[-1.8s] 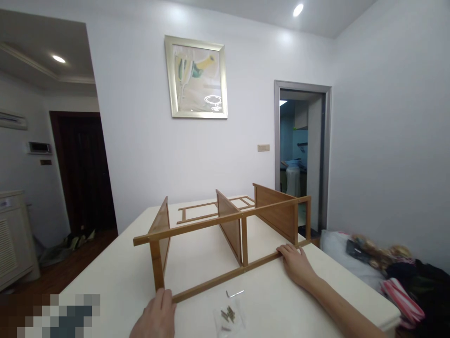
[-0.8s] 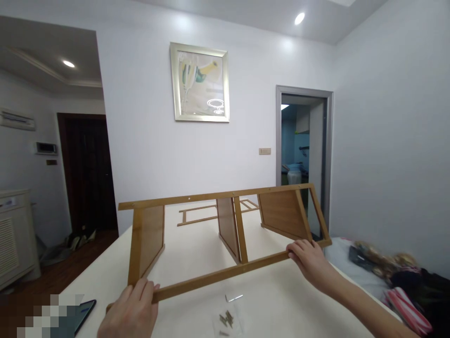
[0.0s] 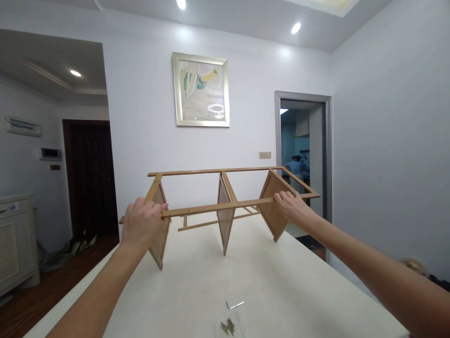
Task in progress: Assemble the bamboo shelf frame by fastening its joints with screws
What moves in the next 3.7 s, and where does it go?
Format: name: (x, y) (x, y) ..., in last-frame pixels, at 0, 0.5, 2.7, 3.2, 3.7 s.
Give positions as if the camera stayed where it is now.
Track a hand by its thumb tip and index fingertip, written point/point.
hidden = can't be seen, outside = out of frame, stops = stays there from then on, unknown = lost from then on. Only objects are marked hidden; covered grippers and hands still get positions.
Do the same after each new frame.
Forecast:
bamboo shelf assembly with three panels: (226, 208) (220, 209) (221, 218) (222, 226) (224, 223)
left hand: (165, 207)/(158, 218) (164, 194)/(163, 200) (159, 262)/(155, 271) unknown
right hand: (283, 202)/(278, 203) (268, 190)/(265, 190) (278, 238)/(281, 242) (281, 243)/(281, 246) (277, 238)/(280, 239)

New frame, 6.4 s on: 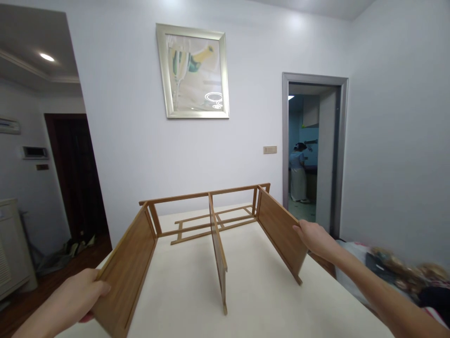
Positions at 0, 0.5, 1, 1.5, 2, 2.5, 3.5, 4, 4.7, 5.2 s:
bamboo shelf assembly with three panels: (219, 249) (219, 259) (220, 258) (219, 249) stops
ladder-shaped bamboo side frame: (217, 223) (217, 223) (217, 223) (217, 223) (217, 223) (218, 220) (211, 209) (211, 201) (223, 193) (222, 199)
right hand: (295, 226)/(300, 233) (291, 226)/(297, 231) (292, 226)/(297, 230) (245, 243)/(244, 244) (223, 231)/(225, 227) (225, 227)/(226, 224) (232, 201)/(229, 202) (225, 200)/(225, 196) (232, 196)/(232, 191) (240, 199)/(238, 201)

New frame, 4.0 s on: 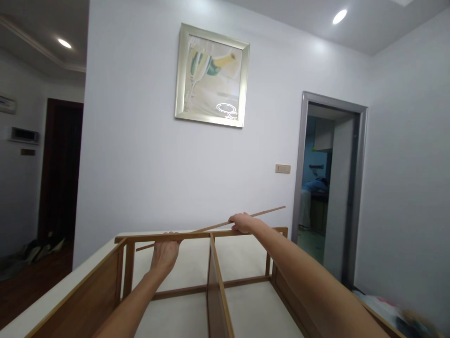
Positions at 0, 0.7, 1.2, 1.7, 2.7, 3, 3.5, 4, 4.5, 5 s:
ladder-shaped bamboo side frame: (213, 227) (231, 219) (234, 232) (258, 315) hidden outside outside outside outside outside
left hand: (179, 237)/(179, 240) (187, 258)/(186, 255) (122, 263)/(152, 258) (110, 337)/(134, 312) unknown
right hand: (231, 226)/(231, 221) (242, 224)/(242, 216) (259, 235)/(254, 237) (291, 296)/(282, 304) outside outside outside outside outside outside

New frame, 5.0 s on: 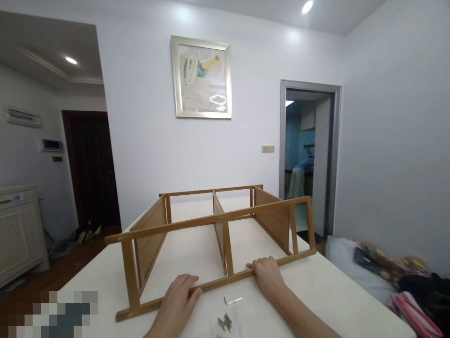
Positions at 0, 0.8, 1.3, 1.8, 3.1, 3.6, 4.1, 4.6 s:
left hand: (198, 287)/(199, 280) (195, 280)/(195, 290) (197, 281)/(197, 290) (199, 280)/(198, 287) (197, 280)/(197, 282) stops
right hand: (251, 261)/(255, 271) (245, 272)/(250, 274) (243, 268)/(249, 275) (247, 270)/(250, 272) (245, 269)/(249, 272) stops

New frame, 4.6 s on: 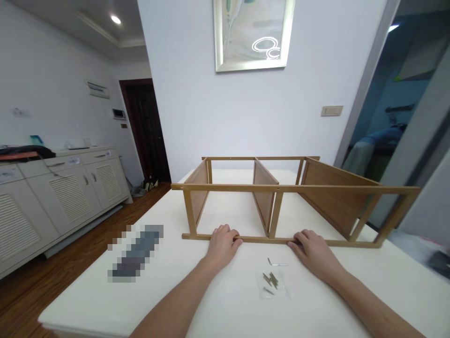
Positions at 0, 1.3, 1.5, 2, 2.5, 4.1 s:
ladder-shaped bamboo side frame: (276, 214) (267, 216) stops
right hand: (289, 240)/(294, 244) (294, 241)/(297, 241) (291, 246)/(292, 245) (276, 282)/(278, 269) (283, 280)/(272, 265) unknown

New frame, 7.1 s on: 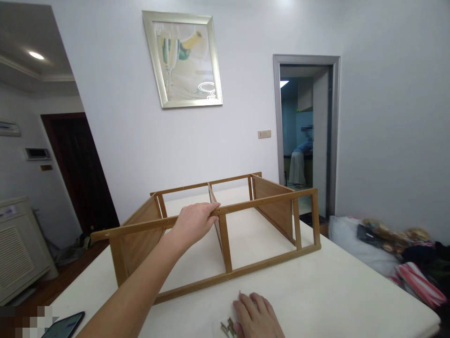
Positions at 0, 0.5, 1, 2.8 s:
ladder-shaped bamboo side frame: (226, 242) (223, 239) (223, 241) (264, 252)
left hand: (216, 216)/(220, 206) (213, 215)/(217, 208) (212, 213)/(216, 210) (226, 205)/(229, 204)

